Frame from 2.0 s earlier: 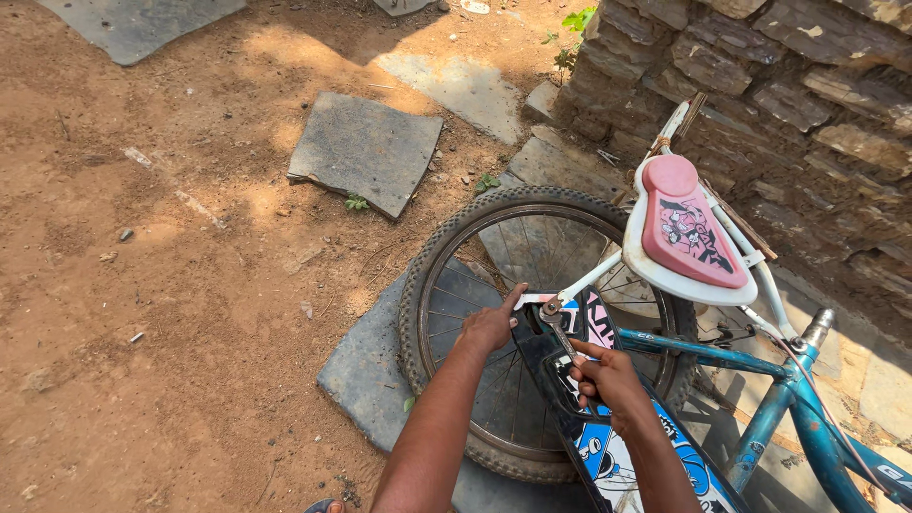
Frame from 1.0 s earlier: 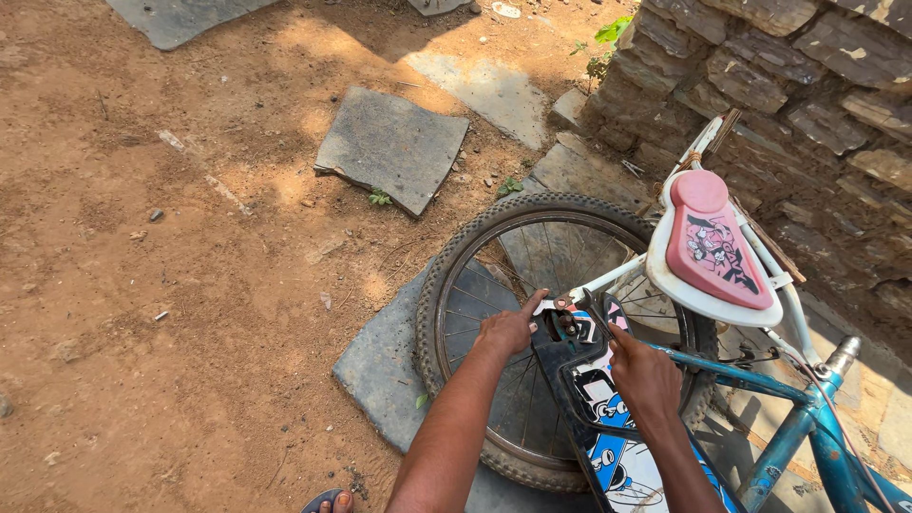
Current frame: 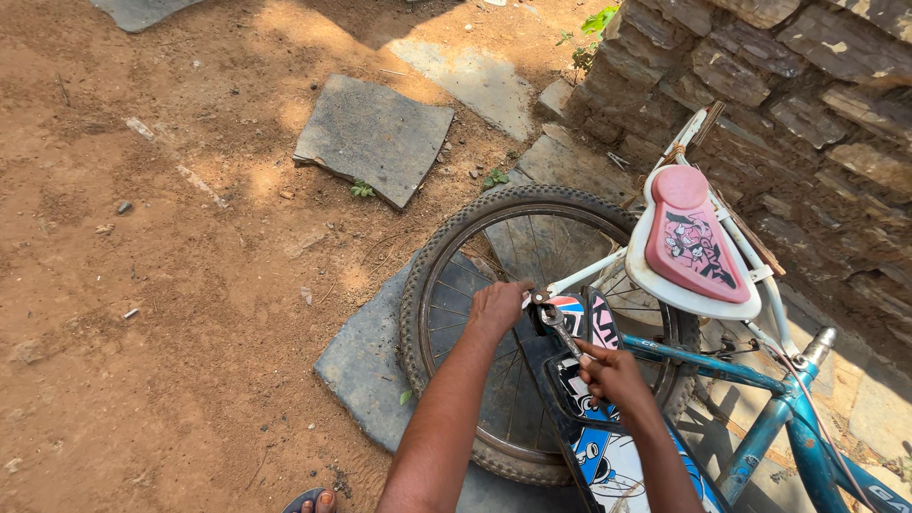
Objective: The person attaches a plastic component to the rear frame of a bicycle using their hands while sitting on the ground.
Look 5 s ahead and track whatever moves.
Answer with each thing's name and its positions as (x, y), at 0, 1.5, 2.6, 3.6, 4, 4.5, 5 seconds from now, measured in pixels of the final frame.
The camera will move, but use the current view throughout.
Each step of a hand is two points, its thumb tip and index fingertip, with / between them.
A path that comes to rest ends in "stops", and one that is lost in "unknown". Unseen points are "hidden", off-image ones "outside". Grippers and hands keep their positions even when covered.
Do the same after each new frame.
metal open-ended wrench: (571, 346) (569, 360) (558, 360) (647, 382) (598, 366) (599, 363) (571, 368)
left hand: (522, 296)/(531, 284) (520, 308)/(526, 285) (518, 308)/(524, 280) (521, 310)/(524, 281) (527, 316)/(526, 281) (531, 323)/(526, 283) (533, 325)/(528, 285)
right hand: (583, 359)/(579, 339) (574, 374)/(579, 365) (561, 379)/(565, 361) (632, 384)/(636, 375) (610, 385)/(595, 381) (614, 382)/(597, 357) (576, 392)/(581, 371)

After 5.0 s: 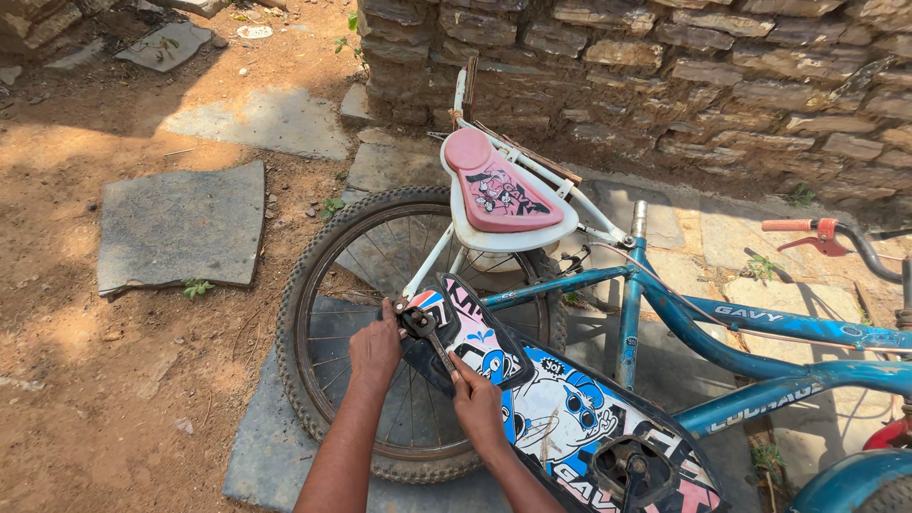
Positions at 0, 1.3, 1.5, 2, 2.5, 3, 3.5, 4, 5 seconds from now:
metal open-ended wrench: (443, 356) (470, 347) (484, 335) (472, 337) (456, 342) (436, 351) (500, 309) (504, 309) (468, 273)
left hand: (405, 332)/(384, 299) (385, 322)/(384, 298) (393, 318)/(390, 295) (420, 315)/(420, 306) (389, 298)/(389, 290) (379, 302)/(382, 291) (394, 298)/(398, 288) (394, 300)/(402, 286) (411, 285)/(416, 294)
right hand: (455, 375)/(453, 354) (475, 374)/(475, 353) (485, 352)/(485, 336) (483, 351)/(475, 341) (474, 352)/(465, 345) (443, 362)/(430, 363) (500, 329)/(504, 313) (505, 327)/(505, 314) (453, 296)/(464, 290)

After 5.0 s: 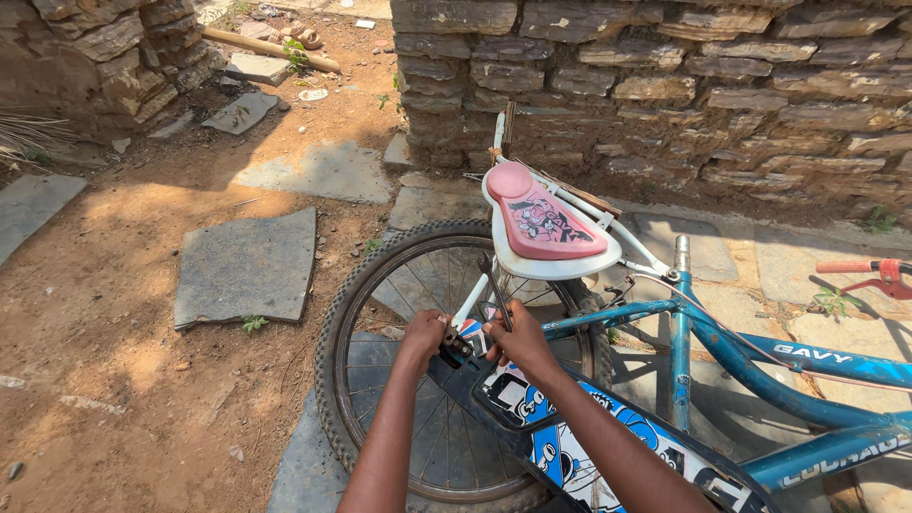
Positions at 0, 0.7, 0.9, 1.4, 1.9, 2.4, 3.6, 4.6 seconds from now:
metal open-ended wrench: (500, 302) (478, 291) (472, 291) (471, 296) (462, 307) (452, 314) (468, 312) (470, 317)
left hand: (445, 316)/(451, 325) (445, 325)/(452, 323) (444, 330)/(449, 327) (442, 340)/(446, 339) (432, 352)/(443, 343) (451, 349)/(430, 343) (445, 340)/(448, 329) (448, 344)/(457, 331)
right hand: (486, 326)/(498, 320) (458, 320)/(475, 310) (458, 320)/(472, 311) (455, 326)/(469, 315) (455, 333)/(468, 325) (454, 337)/(464, 327) (464, 336)/(463, 328) (467, 327)/(462, 331)

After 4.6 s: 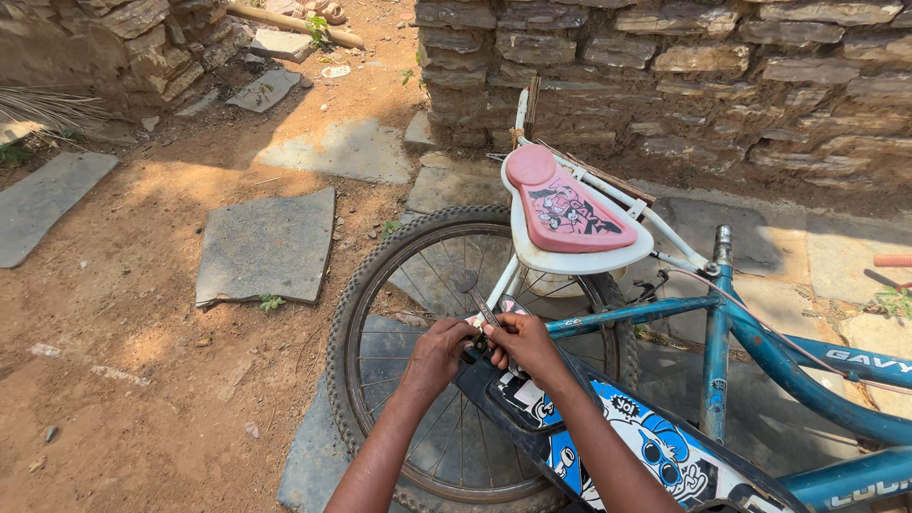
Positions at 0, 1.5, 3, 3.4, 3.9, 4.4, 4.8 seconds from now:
metal open-ended wrench: (489, 316) (532, 367) (511, 366) (508, 364) (454, 387) (474, 399) (511, 384)
left hand: (464, 345)/(474, 331) (469, 372)/(460, 311) (455, 363)/(468, 323) (453, 369)/(474, 325) (459, 361)/(461, 326) (472, 370)/(458, 349) (460, 363)/(454, 317)
right hand: (485, 327)/(480, 331) (544, 366)/(527, 353) (504, 354)/(509, 378) (501, 351)/(509, 371) (466, 361)/(451, 375) (474, 412)/(468, 396) (518, 398)/(513, 375)

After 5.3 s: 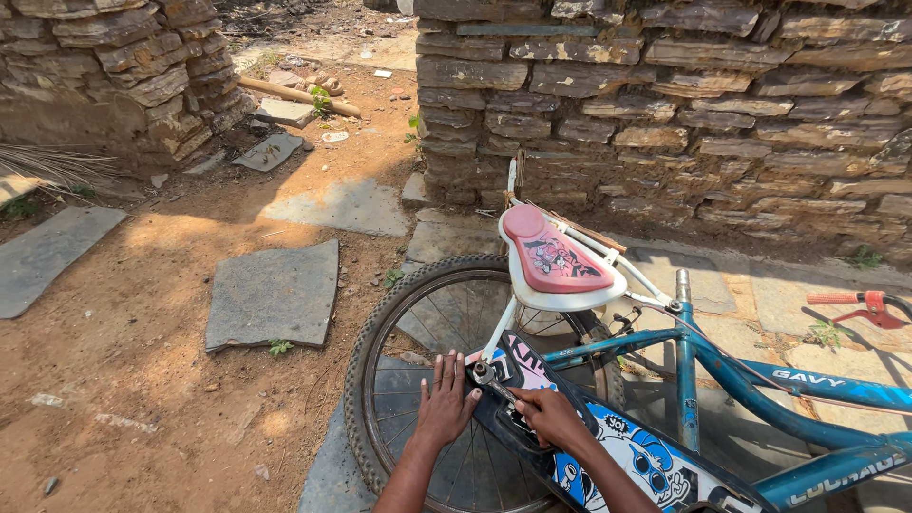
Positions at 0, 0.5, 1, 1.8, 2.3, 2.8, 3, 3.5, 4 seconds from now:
metal open-ended wrench: (510, 398) (509, 400) (507, 380) (508, 390) (505, 411) (508, 405) (505, 408) (472, 410) (533, 431)
left hand: (481, 393)/(459, 353) (485, 398)/(468, 358) (480, 400)/(464, 363) (483, 409)/(464, 369) (493, 413)/(464, 367) (482, 412)/(464, 366) (481, 414)/(465, 366) (457, 425)/(463, 378) (477, 411)/(465, 370)
right hand: (518, 405)/(507, 390) (519, 410)/(513, 396) (516, 395)/(510, 371) (512, 400)/(511, 386) (511, 415)/(507, 430) (511, 401)/(508, 420) (508, 407)/(505, 422) (468, 408)/(461, 421) (522, 445)/(519, 442)

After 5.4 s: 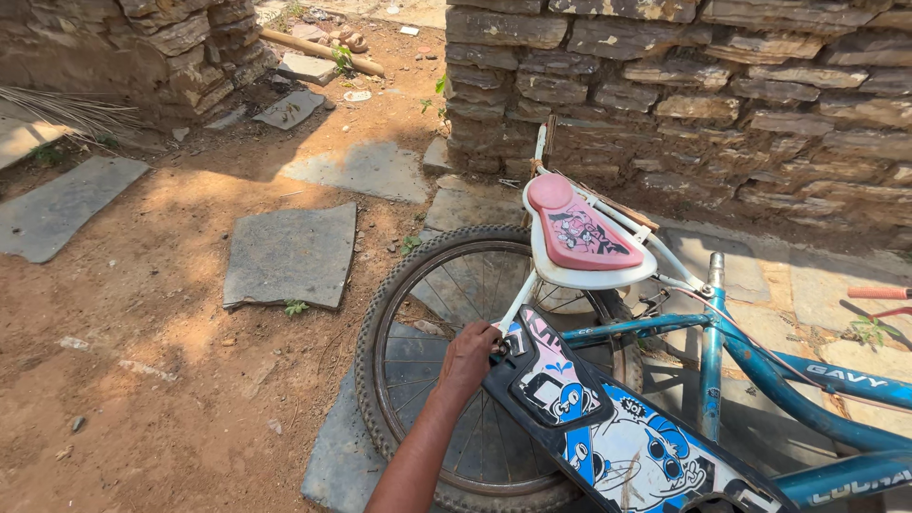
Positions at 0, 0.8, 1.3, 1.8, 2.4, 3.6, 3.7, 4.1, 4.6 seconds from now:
metal open-ended wrench: hidden (537, 417) (524, 386) (523, 373) (516, 387) (487, 386) (484, 385) (478, 389) (516, 419)
left hand: (488, 355)/(498, 342) (495, 352)/(489, 339) (478, 358)/(477, 329) (491, 380)/(478, 332) (477, 378)/(488, 334) (470, 351)/(474, 321) (470, 349)/(474, 322) (470, 347)/(476, 332) (481, 361)/(474, 335)
right hand: (624, 426)/(633, 417) (545, 416)/(540, 417) (525, 393)/(522, 376) (524, 377)/(519, 360) (515, 394)/(516, 375) (482, 387)/(490, 370) (478, 386)/(487, 370) (473, 386)/(468, 388) (510, 424)/(505, 414)

